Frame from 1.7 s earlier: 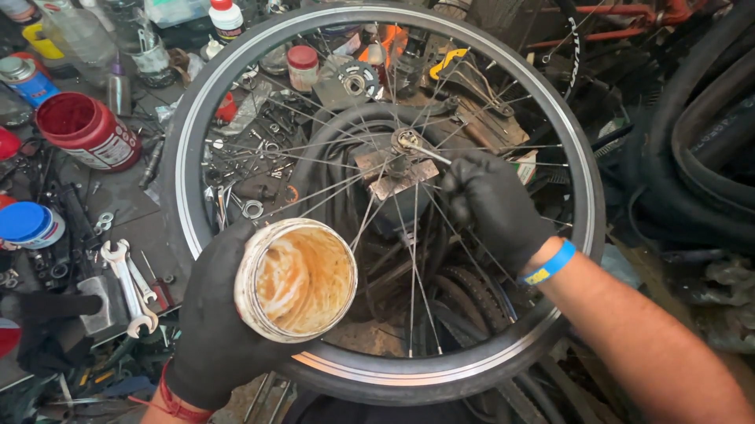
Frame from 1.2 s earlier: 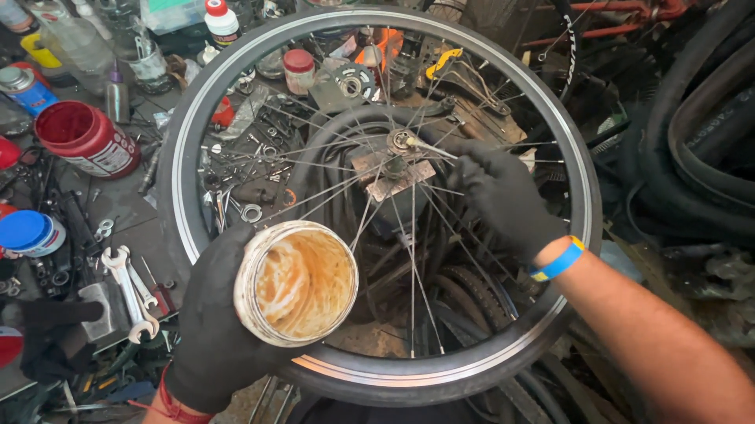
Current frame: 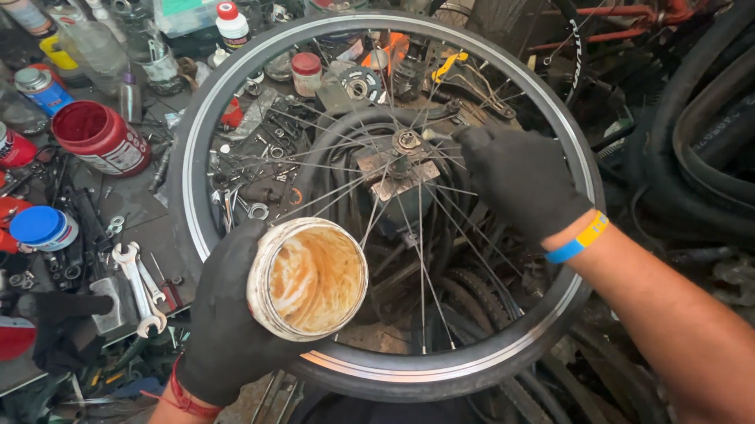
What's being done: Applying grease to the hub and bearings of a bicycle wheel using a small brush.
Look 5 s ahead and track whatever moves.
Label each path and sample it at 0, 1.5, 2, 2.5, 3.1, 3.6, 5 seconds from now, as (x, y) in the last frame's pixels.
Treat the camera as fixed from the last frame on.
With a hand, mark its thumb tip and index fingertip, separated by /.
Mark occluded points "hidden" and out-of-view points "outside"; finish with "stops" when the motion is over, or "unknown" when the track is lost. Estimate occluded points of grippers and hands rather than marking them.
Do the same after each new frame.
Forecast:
white grease jar: (307, 279) (307, 238) (328, 239) (319, 214) (249, 245) (228, 254) (216, 264)
small grease brush: (444, 137) hidden hidden (445, 211) (417, 157) (411, 151) (434, 145)
left hand: (338, 324)/(285, 229) (304, 259)/(300, 216) (307, 252)/(307, 236) (335, 258)/(277, 179) (282, 290)/(220, 192) (256, 305)/(166, 208) (239, 316)/(208, 207)
right hand: (470, 157)/(466, 145) (371, 242)/(361, 265) (372, 285)/(341, 290) (494, 242)/(458, 240) (447, 192)/(447, 188) (433, 199)/(426, 164) (456, 153)/(443, 154)

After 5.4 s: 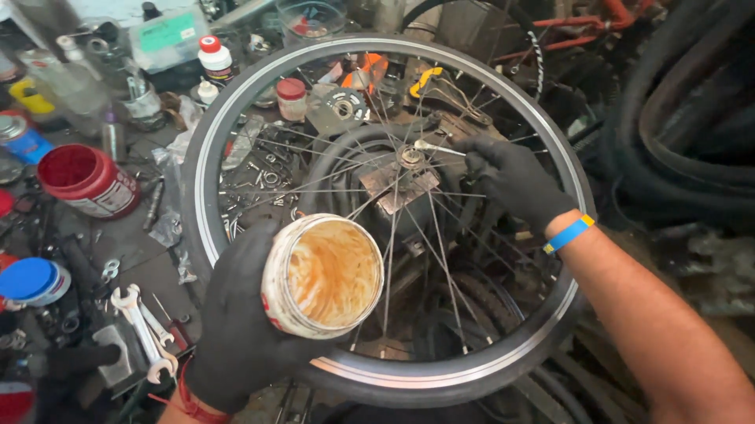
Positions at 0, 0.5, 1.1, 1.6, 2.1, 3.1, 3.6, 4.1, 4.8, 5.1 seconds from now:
white grease jar: (322, 277) (399, 272) (440, 261) (439, 258) (428, 257) (423, 254) (393, 255) (362, 263) (355, 259) (364, 256)
small grease brush: (441, 148) (437, 148) (440, 140) (415, 138) (416, 131) (433, 101) (401, 125) (415, 127) (415, 122) (408, 127)
left hand: (344, 333)/(270, 235) (426, 315)/(362, 232) (466, 301)/(409, 227) (463, 299)/(406, 231) (454, 296)/(395, 234) (450, 295)/(388, 222) (425, 303)/(350, 231) (394, 310)/(318, 234) (387, 306)/(311, 229) (394, 303)/(319, 226)
right hand: (470, 159)/(453, 148) (463, 149)/(444, 137) (473, 138)/(446, 128) (441, 123)/(419, 125) (443, 115)/(426, 119) (451, 102)/(440, 113) (418, 138)/(398, 141) (421, 144)/(430, 153) (421, 145)/(409, 150) (422, 144)/(406, 155)

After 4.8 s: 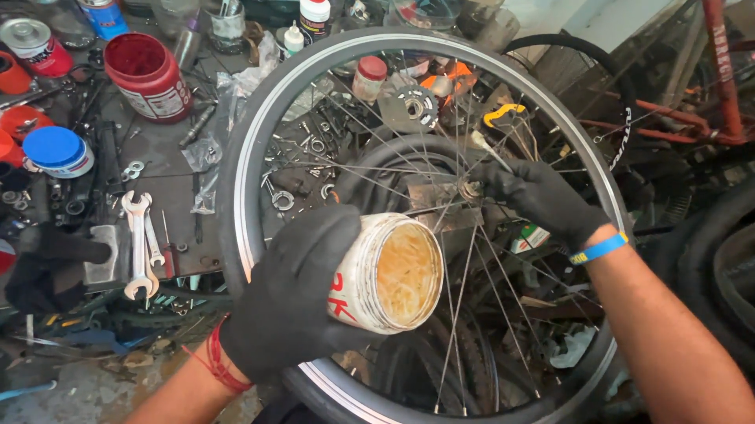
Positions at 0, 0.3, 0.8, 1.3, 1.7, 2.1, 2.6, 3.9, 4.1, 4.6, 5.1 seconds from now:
white grease jar: (383, 273) (394, 273) (407, 275) (406, 284) (414, 289) (412, 287) (420, 288) (409, 285) (411, 285) (419, 288) (414, 278)
small grease brush: (492, 152) (483, 154) (474, 154) (486, 158) (489, 163) (505, 169) (477, 190) (470, 201) (472, 213) (460, 213) (471, 202)
left hand: (394, 336)/(353, 223) (402, 334)/(361, 224) (414, 338)/(379, 226) (411, 343)/(384, 229) (421, 348)/(390, 236) (421, 346)/(389, 237) (426, 345)/(395, 238) (421, 340)/(384, 236) (424, 340)/(387, 237) (428, 340)/(394, 239) (422, 336)/(387, 236)
right hand: (489, 178)/(471, 177) (491, 178)/(466, 181) (490, 172)/(479, 188) (500, 175)/(480, 185) (495, 180)/(485, 201) (514, 188)/(479, 167) (504, 202)/(471, 183) (500, 198)/(476, 180) (507, 203)/(479, 191) (493, 209)/(460, 188) (501, 205)/(475, 184)

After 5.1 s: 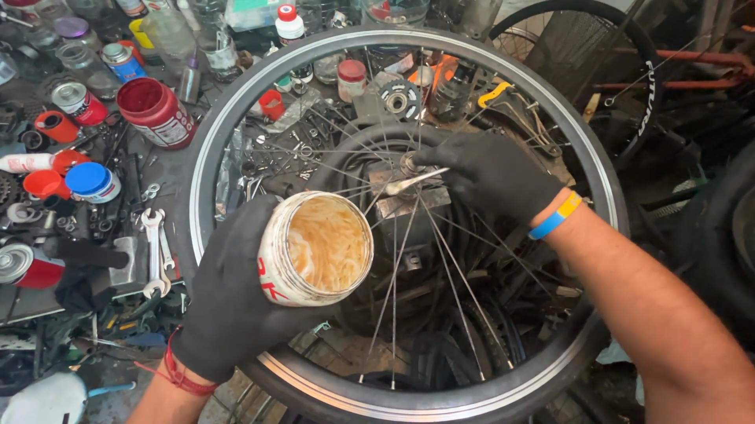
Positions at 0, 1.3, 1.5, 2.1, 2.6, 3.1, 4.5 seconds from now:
white grease jar: (315, 249) (304, 247) (305, 247) (310, 245) (300, 246) (307, 244) (300, 237)
small grease brush: (416, 179) (405, 172) (428, 149) (408, 180) (401, 181) (408, 181) hidden
left hand: (336, 306)/(273, 208) (328, 304)/(264, 205) (330, 303)/(265, 205) (330, 301)/(266, 206) (324, 304)/(261, 204) (328, 302)/(267, 198) (285, 245)/(286, 214)
right hand: (449, 179)/(415, 160) (441, 184)/(415, 165) (455, 169)/(435, 151) (442, 188)/(415, 167) (435, 194)/(409, 172) (444, 193)/(420, 161) (334, 271)/(320, 247)

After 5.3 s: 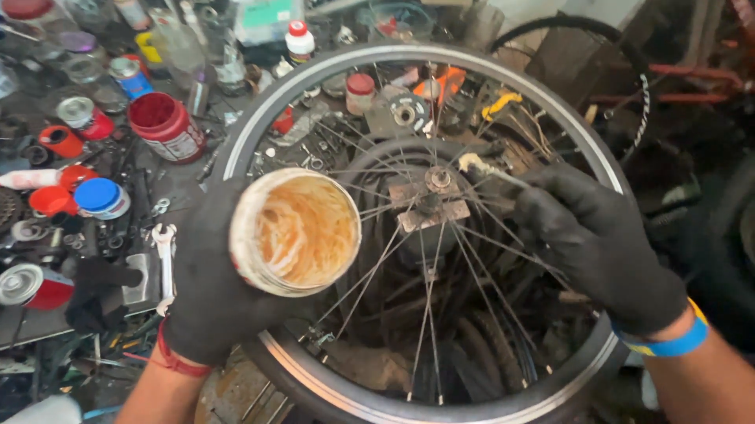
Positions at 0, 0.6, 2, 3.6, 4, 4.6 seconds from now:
white grease jar: (295, 232) (237, 251) (217, 228) hidden (323, 304) (313, 288)
small grease brush: (495, 172) (439, 177) (436, 190) (498, 191) (508, 194) (486, 175)
left hand: (323, 278)/(281, 184) (243, 306)/(198, 193) (224, 285)/(187, 170) unknown
right hand: (522, 201)/(508, 202) (442, 200)/(449, 176) (445, 212)/(443, 194) (522, 232)/(511, 199) (527, 226)/(530, 219) (511, 198)/(507, 200)

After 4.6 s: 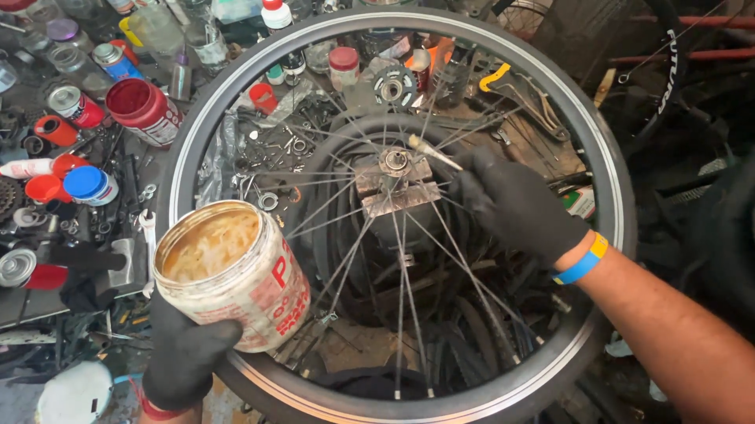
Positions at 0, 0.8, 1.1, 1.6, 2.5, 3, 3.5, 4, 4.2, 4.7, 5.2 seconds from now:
white grease jar: (234, 277) (233, 260) (236, 259) (253, 260) (268, 262) (268, 262) (271, 261) (269, 261) (266, 262) (262, 267) (258, 266)
small grease brush: (436, 154) (406, 148) (406, 149) (421, 130) (416, 153) (416, 162) (418, 161) (423, 156) (429, 161) (443, 135) (413, 156)
left hand: (243, 322)/(216, 239) (248, 303)/(210, 224) (258, 304)/(224, 222) (278, 309)/(229, 213) (296, 317)/(249, 207) (297, 316)/(247, 208) (300, 319)/(251, 208) (298, 320)/(246, 209) (295, 321)/(244, 209) (293, 323)/(248, 208) (289, 322)/(233, 214)
right hand: (462, 180)/(461, 182) (425, 162)/(401, 157) (428, 161)/(396, 146) (433, 146)/(408, 142) (447, 154)/(449, 152) (460, 163)/(433, 147) (458, 159)/(449, 157) (438, 166)/(440, 150) (445, 170)/(442, 161) (441, 155)/(441, 149) (427, 160)/(405, 149)

